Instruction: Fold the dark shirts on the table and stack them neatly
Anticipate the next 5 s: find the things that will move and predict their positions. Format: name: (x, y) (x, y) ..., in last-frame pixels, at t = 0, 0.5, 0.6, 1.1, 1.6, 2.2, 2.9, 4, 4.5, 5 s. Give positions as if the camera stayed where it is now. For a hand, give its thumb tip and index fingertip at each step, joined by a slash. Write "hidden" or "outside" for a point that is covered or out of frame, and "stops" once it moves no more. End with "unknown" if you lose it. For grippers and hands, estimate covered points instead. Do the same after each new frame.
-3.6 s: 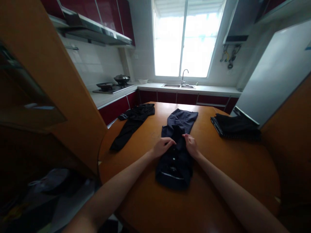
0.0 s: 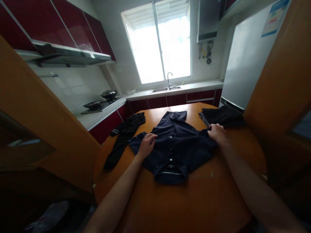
navy short-sleeved button-up shirt: (172, 140) (173, 145) (174, 148) (174, 153) (175, 152) (176, 149) (175, 147) (177, 149) stops
left hand: (157, 139)/(159, 137) (163, 168)/(163, 167) (162, 175)/(163, 172) (158, 125)/(157, 125) (164, 117)/(163, 118) (156, 113)/(154, 114) (168, 118)/(166, 115) unknown
right hand: (208, 132)/(208, 130) (191, 164)/(192, 166) (191, 169)/(193, 169) (177, 124)/(176, 124) (176, 120)/(176, 120) (193, 111)/(192, 112) (173, 118)/(174, 115) (174, 113)/(175, 111) (168, 112)/(169, 114) (166, 110)/(168, 114)

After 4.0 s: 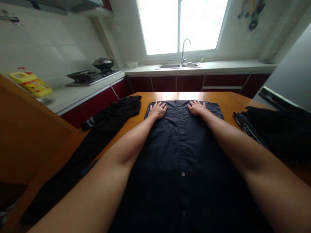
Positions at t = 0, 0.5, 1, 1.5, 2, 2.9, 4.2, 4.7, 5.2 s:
navy short-sleeved button-up shirt: (183, 162) (184, 161) (185, 161) (184, 162) (185, 162) (181, 162) (186, 170) (184, 167) (186, 189)
right hand: (187, 105)/(189, 101) (178, 102)/(179, 105) (176, 98)/(177, 105) (171, 107)/(173, 104) (177, 114)/(179, 109) (210, 132)/(215, 124) (270, 183)/(261, 159) (247, 176)/(245, 157) (262, 205)/(247, 188)

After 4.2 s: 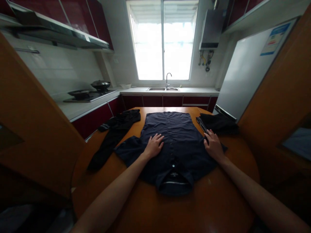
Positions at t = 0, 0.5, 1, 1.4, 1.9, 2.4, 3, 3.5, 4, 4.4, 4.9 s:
navy short-sleeved button-up shirt: (172, 144) (171, 144) (171, 145) (173, 147) (172, 160) (171, 158) (170, 155) (170, 155) (171, 154) stops
left hand: (163, 143)/(165, 137) (166, 148)/(168, 142) (139, 158)/(142, 152) (134, 172)/(138, 172) (139, 182)/(141, 184) (130, 156)/(131, 148) (120, 160)/(118, 159) (142, 165)/(143, 153) stops
right hand: (204, 140)/(203, 134) (200, 143)/(200, 137) (201, 148)/(197, 145) (199, 176)/(197, 178) (194, 182)/(196, 189) (145, 148)/(142, 146) (142, 151)/(138, 144) (141, 144)/(136, 139) (143, 126)/(142, 122) (141, 122)/(141, 117) (154, 122)/(155, 119)

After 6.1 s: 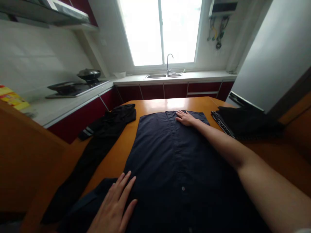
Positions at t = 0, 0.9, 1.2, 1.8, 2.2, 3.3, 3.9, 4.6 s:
navy short-sleeved button-up shirt: (181, 172) (181, 172) (181, 172) (184, 180) (184, 177) (185, 178) (185, 178) (183, 187)
left hand: (133, 201)/(135, 178) (132, 198)/(135, 177) (132, 196)/(136, 176) (187, 193)/(184, 171) (197, 204)/(193, 176) (201, 212)/(201, 183) (194, 204)/(188, 175) (173, 209)/(177, 184)
right hand: (176, 118)/(177, 113) (191, 118)/(191, 112) (191, 135)/(187, 126) (188, 177)/(184, 158) (194, 174)/(190, 156) (207, 174)/(204, 159) (199, 185)/(194, 165) (198, 198)/(189, 177)

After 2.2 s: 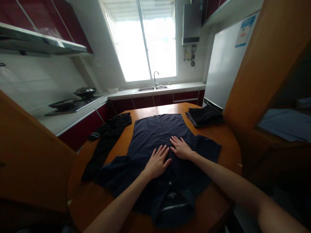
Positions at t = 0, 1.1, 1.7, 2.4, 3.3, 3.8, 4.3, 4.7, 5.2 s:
left hand: (170, 160)/(169, 149) (171, 161)/(173, 149) (168, 159)/(166, 148) (156, 161)/(159, 152) (97, 175)/(97, 172) (102, 178)/(100, 179) (124, 152)/(123, 150) (134, 146)/(134, 145) (129, 160)/(126, 159)
right hand: (170, 148)/(169, 140) (178, 147)/(177, 140) (173, 153)/(171, 144) (172, 159)/(168, 151) (172, 160)/(168, 152) (172, 160)/(168, 152) (172, 160)/(168, 151) (172, 160)/(168, 152) (165, 156)/(161, 155)

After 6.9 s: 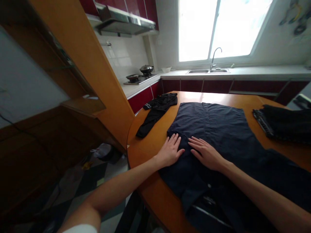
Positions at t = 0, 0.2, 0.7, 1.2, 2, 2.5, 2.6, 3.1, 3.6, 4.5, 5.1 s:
left hand: (184, 149)/(182, 137) (185, 151)/(182, 137) (171, 132)/(170, 126) (175, 154)/(180, 144) (190, 134)/(191, 129) (193, 133)/(191, 126) (192, 133)/(191, 126) (191, 131)/(190, 125) (191, 131)/(190, 125) (191, 131)/(190, 125) (237, 167)/(253, 168)

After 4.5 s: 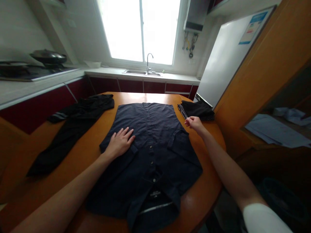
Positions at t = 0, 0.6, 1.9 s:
left hand: (133, 137)/(133, 130) (173, 154)/(182, 149) (184, 162)/(185, 164)
right hand: (185, 119)/(185, 122) (183, 131)/(183, 132) (185, 133)/(185, 135)

